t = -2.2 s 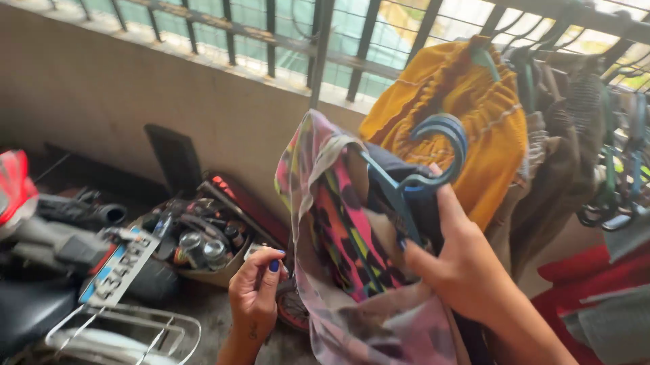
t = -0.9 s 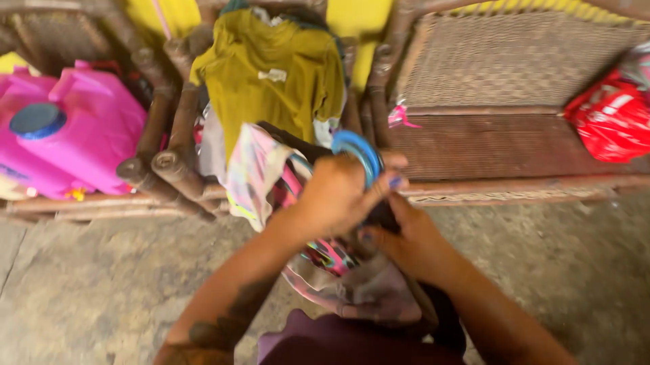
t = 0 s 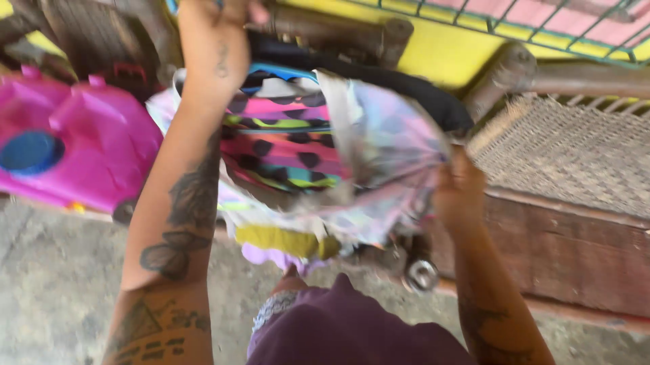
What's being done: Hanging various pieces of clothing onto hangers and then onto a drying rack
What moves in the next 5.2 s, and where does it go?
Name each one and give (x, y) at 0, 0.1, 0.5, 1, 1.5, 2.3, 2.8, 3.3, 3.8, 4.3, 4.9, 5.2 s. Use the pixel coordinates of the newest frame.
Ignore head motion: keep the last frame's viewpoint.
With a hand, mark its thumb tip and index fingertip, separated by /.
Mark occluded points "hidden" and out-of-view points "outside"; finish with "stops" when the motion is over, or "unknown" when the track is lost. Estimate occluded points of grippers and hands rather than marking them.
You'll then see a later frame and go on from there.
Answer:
multicolored patterned shorts: (330, 157) (324, 132) (288, 117) (313, 137) (288, 108) (364, 145) stops
beige elastic-waist shorts: hidden hidden (186, 46) (221, 39) (330, 20) (246, 2) stops
dark charcoal shorts: (396, 86) (408, 60) (321, 39) (303, 38) (285, 46) (221, 24) (282, 42) (251, 32) (319, 56) (323, 56) (337, 58) (299, 43)
pair of blue plastic hangers: (249, 66) (230, 23) (232, 20) (267, 35) (273, 34) (319, 39) (469, 48) (317, 50) (504, 18) (499, 23) (510, 46) (381, 52)
thin black hanger: hidden hidden hidden hidden hidden hidden outside (294, 5) (315, 31) (328, 33) stops
left hand: outside/(262, 22) outside outside outside outside outside/(313, 6) outside outside outside outside (323, 4)/outside (345, 74)/(357, 75)
right hand: (445, 167)/(438, 161) (442, 132)/(449, 119) (372, 120)/(383, 104) (406, 122)/(404, 117) (418, 106)/(418, 117) (349, 45)/(348, 37) (492, 38)/(481, 17) (357, 46)/(396, 25) (400, 14)/(403, 15) (405, 55)/(403, 53) (441, 62)/(436, 51) (412, 71)/(406, 69)

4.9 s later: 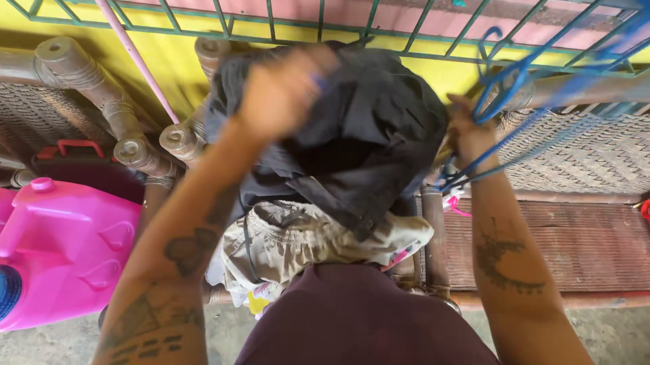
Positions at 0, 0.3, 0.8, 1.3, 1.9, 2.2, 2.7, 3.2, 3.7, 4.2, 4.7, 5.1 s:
multicolored patterned shorts: (401, 253) (401, 253) (401, 253) (401, 253) (401, 253) (401, 253) (401, 253) (401, 253) (401, 253) (401, 253) (394, 247) (342, 161)
beige elastic-waist shorts: (305, 243) (305, 243) (305, 243) (305, 243) (305, 243) (305, 243) (305, 243) (305, 243) (305, 243) (305, 243) (345, 226) (264, 134)
dark charcoal shorts: (340, 137) (296, 136) (335, 140) (334, 161) (342, 170) (350, 173) (353, 176) (358, 187) (343, 160) (332, 141) (378, 191) (378, 191)
pair of blue plastic hangers: (538, 101) (388, 117) (419, 171) (501, 196) (519, 218) (509, 229) (477, 204) (497, 238) (534, 179) (565, 228) (542, 258) (534, 255)
thin black hanger: (325, 114) (326, 121) (369, 104) (398, 138) (339, 155) (347, 178) (361, 161) (346, 200) (360, 144) (544, 137) (484, 151) (459, 150)
left hand: (317, 83)/(322, 75) (359, 168)/(372, 164) (326, 118)/(314, 68) (297, 103)/(324, 89) (378, 110)/(378, 109) (380, 113)/(379, 117) (382, 119)/(384, 125) (387, 119)/(395, 131) (345, 73)/(352, 66) (339, 156)/(338, 107) (319, 234)/(332, 227) (312, 153)/(334, 104)
right hand: (455, 117)/(448, 103) (429, 140)/(421, 136) (461, 141)/(441, 133) (536, 129)/(516, 124) (431, 154)/(427, 161) (456, 168)/(448, 170) (462, 171)/(458, 156) (444, 188)/(437, 189) (417, 191)/(415, 205) (509, 199)/(503, 198) (476, 224)/(469, 234) (463, 222)/(457, 230)

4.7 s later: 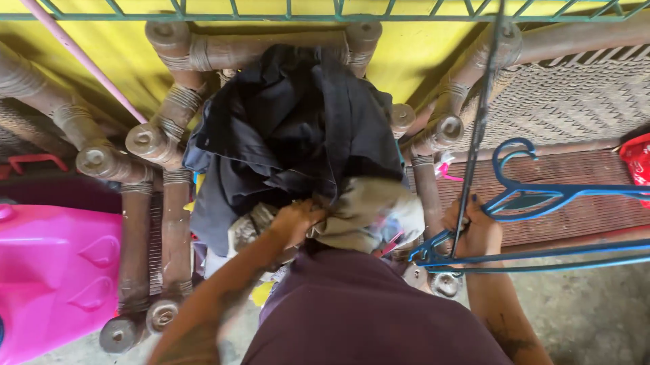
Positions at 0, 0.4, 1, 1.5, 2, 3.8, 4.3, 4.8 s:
multicolored patterned shorts: (391, 228) (329, 147) (316, 156) (355, 191) hidden hidden hidden hidden
beige elastic-waist shorts: (340, 218) (238, 132) (275, 143) (330, 163) hidden hidden hidden hidden
pair of blue plastic hangers: (538, 223) (531, 222) (393, 252) outside outside hidden hidden hidden
thin black hanger: (479, 122) (451, 126) (426, 165) (517, 353) outside hidden hidden hidden
left hand: (312, 222)/(324, 214) (294, 141)/(311, 84) (303, 155)/(297, 116) (532, 343)/(575, 357) outside unknown
right hand: (471, 195)/(464, 206) (458, 195)/(453, 204) (451, 245)/(460, 230) outside outside unknown

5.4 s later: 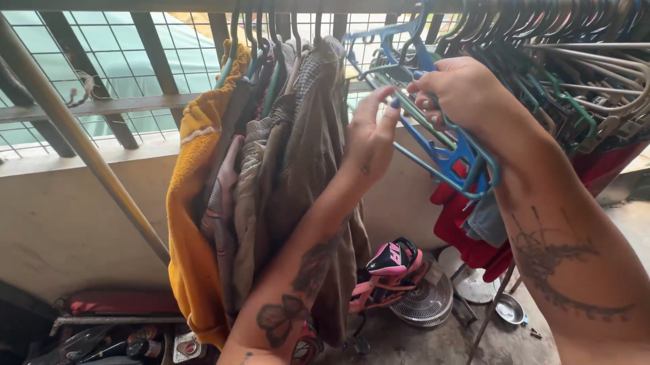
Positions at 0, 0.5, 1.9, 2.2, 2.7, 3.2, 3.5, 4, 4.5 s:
pair of blue plastic hangers: (427, 127) (427, 105) (372, 112) (372, 112) (372, 112) hidden hidden hidden hidden
thin black hanger: (416, 66) (411, 49) hidden hidden hidden hidden hidden hidden hidden
mustard yellow shorts: (198, 208) (198, 208) (198, 208) (234, 206) (258, 229) (322, 348) outside hidden hidden
grey boxer briefs with lettered waistband: (232, 132) (232, 132) hidden hidden (124, 56) (287, 218) outside hidden hidden
pink and grey patterned shorts: (221, 203) (221, 203) (221, 203) hidden hidden hidden outside hidden hidden
bunch of green, blue and black hangers: (249, 61) (249, 61) (249, 61) (270, 56) (226, 107) (389, 278) outside hidden hidden
left hand: (393, 107)/(389, 88) (443, 102)/(414, 68) (244, 146)/(218, 96) (249, 179)/(225, 123) (120, 236)/(126, 200) (440, 311)/(381, 224) outside unknown
right hand: (418, 81)/(414, 92) (409, 56)/(411, 75) (347, 85)/(341, 65) (222, 79)/(266, 88) (199, 137)/(222, 140) (377, 345)/(408, 342) outside unknown

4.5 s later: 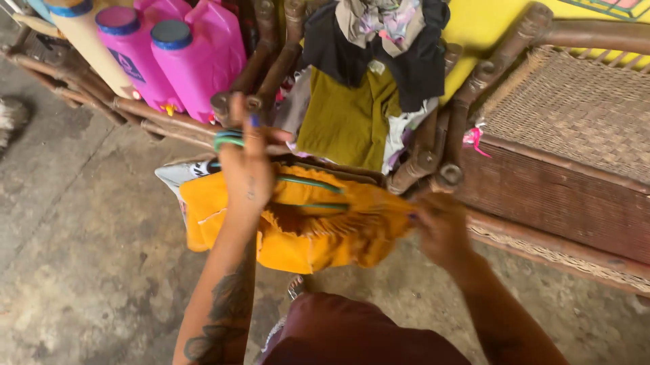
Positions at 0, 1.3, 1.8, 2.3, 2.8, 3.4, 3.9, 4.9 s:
mustard yellow shorts: (300, 221) (398, 76) (398, 76) (398, 76) (398, 76) (411, 32) (384, 50) (384, 50)
grey boxer briefs with lettered waistband: (185, 174) (368, 8) (345, 24) (364, 22) (346, 12) stops
bunch of green, blue and black hangers: (264, 167) outside outside outside outside outside outside outside
left hand: (249, 120)/(235, 94) outside outside outside outside outside outside outside
right hand: (406, 212)/(408, 209) (472, 40)/(470, 43) outside outside outside outside outside outside

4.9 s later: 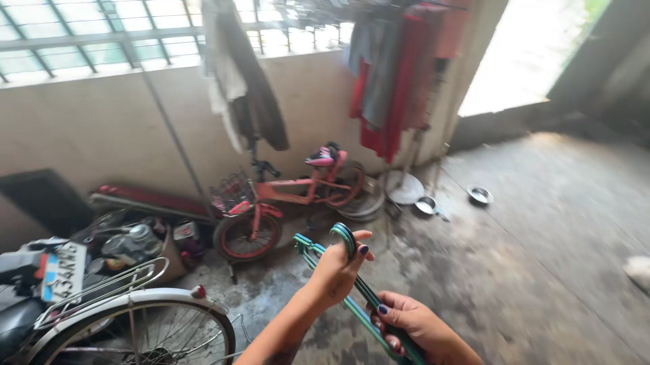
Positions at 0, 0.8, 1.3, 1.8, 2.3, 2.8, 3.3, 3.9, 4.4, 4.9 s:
bunch of green, blue and black hangers: (355, 289) (258, 7) outside outside outside outside hidden hidden hidden hidden
light grey drawstring shorts: (223, 76) (223, 76) (223, 76) (223, 76) (237, 56) (241, 80) (339, 169) outside outside hidden
dark olive-brown shorts: (259, 96) (259, 96) (259, 96) (259, 96) (288, 76) (253, 28) (374, 181) outside outside hidden
bunch of green and tan hangers: hidden outside outside outside outside (249, 27) (338, 105) (478, 264) outside hidden
left hand: (366, 248)/(372, 235) (222, 110)/(216, 99) (207, 50)/(208, 42) (222, 45)/(214, 29) (233, 65)/(235, 52) (209, 41)/(212, 32) (346, 96)/(358, 90) (514, 237)/(527, 246) outside unknown
right hand: (378, 311)/(374, 313) (274, 16)/(272, 21) (261, 1)/(261, 6) (276, 9)/(283, 1) (222, 6)/(234, 1) (261, 43)/(259, 31) (345, 166)/(387, 136) outside outside unknown

